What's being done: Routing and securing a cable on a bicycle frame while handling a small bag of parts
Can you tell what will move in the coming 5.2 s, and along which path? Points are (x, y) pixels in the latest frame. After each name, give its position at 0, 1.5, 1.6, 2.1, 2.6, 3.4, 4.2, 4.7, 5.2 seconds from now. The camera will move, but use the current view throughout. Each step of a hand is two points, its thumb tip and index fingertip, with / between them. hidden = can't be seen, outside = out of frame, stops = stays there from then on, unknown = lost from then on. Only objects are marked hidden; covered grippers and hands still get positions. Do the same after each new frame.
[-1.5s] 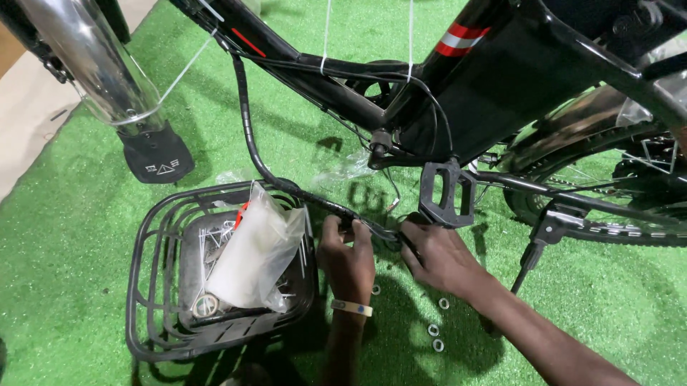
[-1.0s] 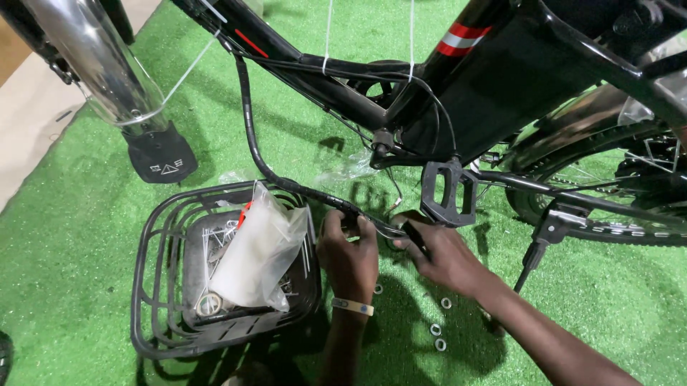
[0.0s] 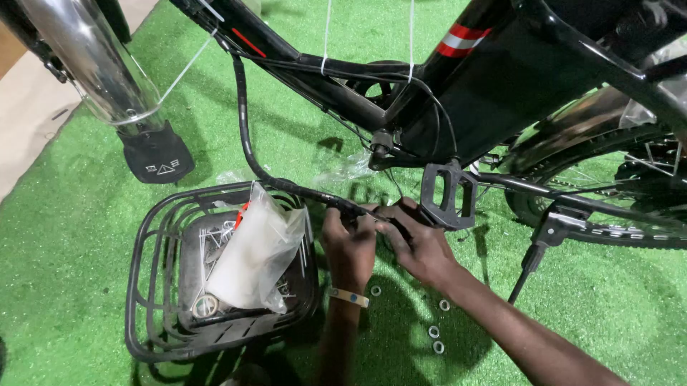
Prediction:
black spiral-wrapped cable bundle: (279, 183) (283, 170) (283, 171) (283, 174) (276, 182) (280, 186) (280, 174) stops
left hand: (361, 221)/(356, 216) (374, 229)/(373, 232) (366, 229)/(369, 239) (365, 230)/(371, 237) (355, 206)/(361, 209) (367, 214)/(365, 208) (367, 217)/(364, 219) (369, 215)/(363, 214) (363, 216)/(364, 211)
right hand: (383, 237)/(379, 218) (387, 234)/(390, 228) (381, 236)/(385, 230) (381, 231)/(381, 225) (364, 232)/(370, 214) (392, 230)/(398, 210) (382, 232)/(391, 218) (401, 238)/(386, 211) (406, 242)/(385, 217)

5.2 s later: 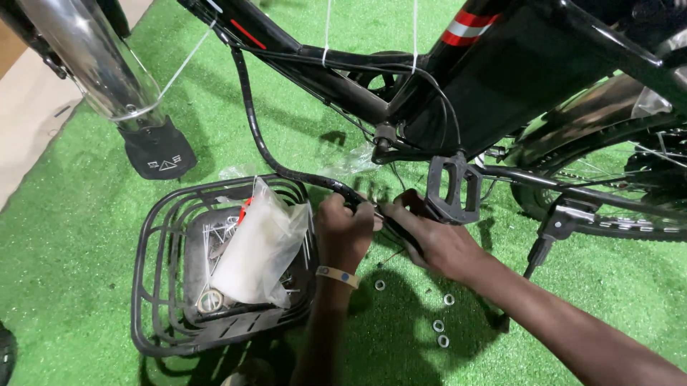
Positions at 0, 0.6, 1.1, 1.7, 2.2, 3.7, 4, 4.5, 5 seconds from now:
left hand: (365, 212)/(366, 207) (377, 218)/(376, 225) (383, 212)/(380, 225) (391, 221)/(386, 229) (375, 216)/(376, 232) (382, 246)/(382, 230) (386, 230)/(387, 225) (384, 236)/(385, 255) (380, 232)/(372, 252)
right hand: (408, 237)/(387, 212) (409, 245)/(404, 233) (409, 236)/(394, 212) (398, 239)/(387, 211) (389, 219)/(393, 206) (393, 226)/(390, 215) (399, 246)/(398, 228) (395, 235)/(389, 229) (396, 255)/(396, 242)

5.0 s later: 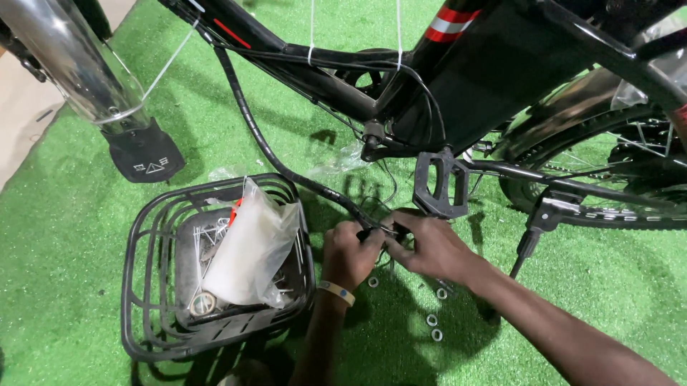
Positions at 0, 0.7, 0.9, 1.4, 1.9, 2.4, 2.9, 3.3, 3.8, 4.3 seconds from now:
black spiral-wrapped cable bundle: (282, 169) (272, 173) stops
left hand: (372, 230)/(364, 251) (376, 212)/(371, 228) (386, 211)/(386, 213) (375, 220)/(379, 211) (383, 229)/(383, 222) (391, 221)/(387, 222) (382, 210)/(377, 214) (377, 223)/(379, 223) (386, 225)/(382, 230) (378, 226)/(386, 230)
right hand: (388, 253)/(389, 239) (392, 239)/(394, 218) (393, 236)/(396, 216) (393, 229)/(399, 215) (394, 228)/(403, 218) (391, 225)/(404, 223) (411, 233)/(405, 202) (423, 236)/(395, 212) (410, 230)/(384, 212) (410, 241)/(392, 232)

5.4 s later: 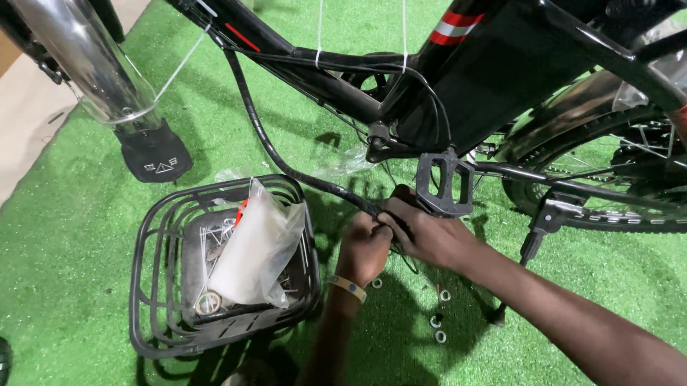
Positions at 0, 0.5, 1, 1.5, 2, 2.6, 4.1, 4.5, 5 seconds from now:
left hand: (382, 230)/(389, 229) (373, 226)/(384, 227) (375, 224)/(376, 216) (377, 211)/(379, 203) (382, 206)/(376, 193) (384, 212)/(380, 200) (388, 215)/(388, 225) (385, 220)/(383, 214) (385, 209)/(388, 219)
right hand: (394, 232)/(398, 225) (397, 239)/(388, 214) (406, 240)/(404, 226) (389, 221)/(389, 199) (392, 215)/(395, 200) (389, 211)/(396, 202) (408, 237)/(420, 246) (409, 235)/(418, 238) (412, 241)/(421, 240)

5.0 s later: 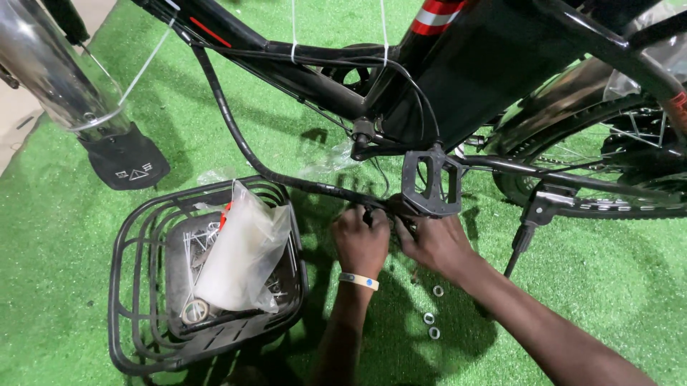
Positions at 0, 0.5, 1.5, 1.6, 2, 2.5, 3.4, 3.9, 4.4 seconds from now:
left hand: (371, 210)/(374, 220) (380, 221)/(377, 227) (378, 219)/(377, 220) (375, 220)/(376, 219) (378, 210)/(380, 213) (378, 220)/(381, 225) (379, 215)/(383, 223) (372, 207)/(377, 210) (381, 212)/(388, 217)
right hand: (400, 241)/(410, 239) (400, 241)/(407, 235) (402, 233)/(400, 223) (400, 233)/(393, 221) (406, 229)/(400, 220) (408, 226)/(403, 222) (393, 229)/(403, 226) (405, 230)/(420, 232) (406, 226)/(416, 220)

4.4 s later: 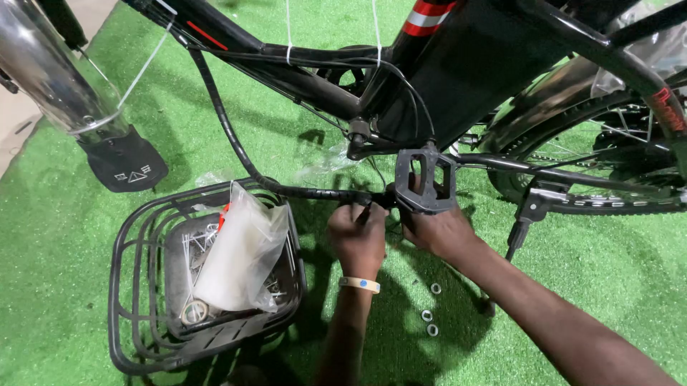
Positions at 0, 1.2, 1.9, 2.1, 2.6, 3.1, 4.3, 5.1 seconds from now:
left hand: (378, 210)/(385, 215) (377, 209)/(383, 206) (381, 205)/(381, 201) (379, 205)/(378, 196) (383, 213)/(376, 195) (374, 200)/(384, 178) (384, 202)/(382, 183) (397, 206)/(390, 191)
right hand: (404, 225)/(414, 219) (414, 228)/(412, 221) (404, 224)/(413, 221) (416, 223)/(425, 223) (405, 217)/(406, 204) (405, 208)/(402, 188) (411, 218)/(404, 203) (411, 219)/(404, 208)

